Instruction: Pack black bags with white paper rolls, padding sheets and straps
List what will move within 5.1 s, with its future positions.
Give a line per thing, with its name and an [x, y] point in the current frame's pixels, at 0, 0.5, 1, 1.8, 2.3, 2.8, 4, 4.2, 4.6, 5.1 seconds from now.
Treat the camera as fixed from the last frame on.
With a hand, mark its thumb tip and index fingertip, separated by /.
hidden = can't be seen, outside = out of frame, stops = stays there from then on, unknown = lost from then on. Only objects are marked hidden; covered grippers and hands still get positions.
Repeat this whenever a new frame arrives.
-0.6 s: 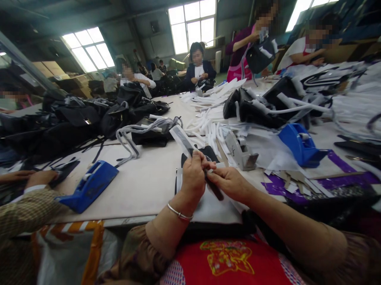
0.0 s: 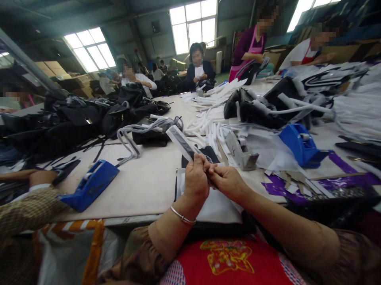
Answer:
black strap in clear plastic sleeve: [194, 157] [194, 164] [193, 164] [195, 167] [218, 158] [238, 152] [206, 157] [207, 159] [206, 162] [209, 162]
left hand: [197, 151]/[204, 165] [185, 143]/[190, 153] [179, 142]/[187, 152] [176, 134]/[184, 146] [201, 121]/[209, 131] [193, 97]/[205, 102] [211, 180]/[211, 186] [214, 181]/[208, 181] [212, 183]/[212, 187] [213, 190]/[214, 192]
right hand: [206, 171]/[212, 185] [214, 193]/[223, 201] [212, 190]/[208, 187] [216, 197]/[219, 199] [235, 180]/[242, 194] [276, 198]/[281, 217] [216, 183]/[213, 189] [217, 183]/[215, 189] [216, 180]/[210, 183] [209, 183]/[216, 190]

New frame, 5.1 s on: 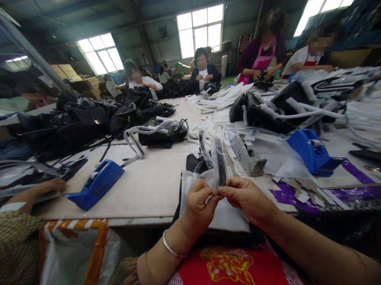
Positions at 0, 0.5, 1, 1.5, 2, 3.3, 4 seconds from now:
black strap in clear plastic sleeve: [218, 166] [210, 167] [211, 173] [214, 174] [210, 173] [216, 182] [216, 178]
left hand: [222, 196]/[222, 198] [215, 188]/[213, 196] [219, 197]/[218, 203] [217, 198]/[222, 200] [216, 187]/[210, 196] [222, 199]/[226, 201] unknown
right hand: [218, 188]/[224, 196] [216, 198]/[218, 204] [216, 196]/[221, 204] [221, 194]/[225, 201] [219, 195]/[222, 204] [224, 182]/[228, 190] [224, 191]/[231, 200]

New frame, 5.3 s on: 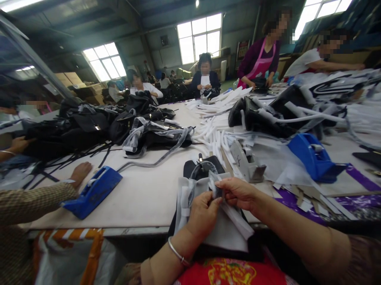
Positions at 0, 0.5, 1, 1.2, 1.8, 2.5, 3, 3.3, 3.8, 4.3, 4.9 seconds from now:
black strap in clear plastic sleeve: [214, 185] [211, 186] [210, 185] [210, 185] [208, 186] [207, 210] [209, 208] [209, 205] stops
black bag with white padding sheet: [210, 217] [210, 217] [210, 217] [210, 217] [198, 217] [192, 215] [193, 213] [191, 212] [191, 212] [189, 212] [189, 210]
white paper roll: [238, 222] [238, 222] [230, 214] [241, 220] [227, 224] [217, 217] [218, 211] [217, 211] [219, 205] stops
left hand: [220, 198]/[219, 206] [214, 185]/[218, 193] unknown
right hand: [215, 184]/[222, 188] [219, 194]/[219, 200] [236, 230]/[232, 213] [241, 249]/[238, 244] [226, 230]/[223, 237] [219, 226]/[223, 235] [219, 224]/[227, 229] [224, 212]/[225, 216] [215, 206]/[220, 186] [213, 207]/[218, 187] [228, 185]/[228, 183]

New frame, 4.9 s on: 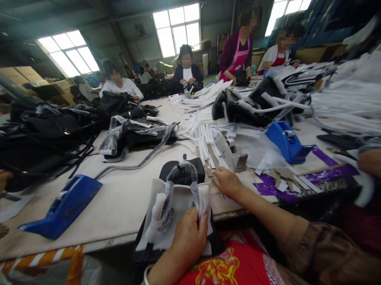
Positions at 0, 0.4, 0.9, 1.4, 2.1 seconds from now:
brown cardboard strip: [232, 185] [232, 185] [232, 185] [216, 191] [219, 157]
right hand: [214, 178]/[215, 176] [210, 176]/[212, 174] [223, 185]/[222, 187] [217, 196]/[219, 192] [218, 163]/[217, 161]

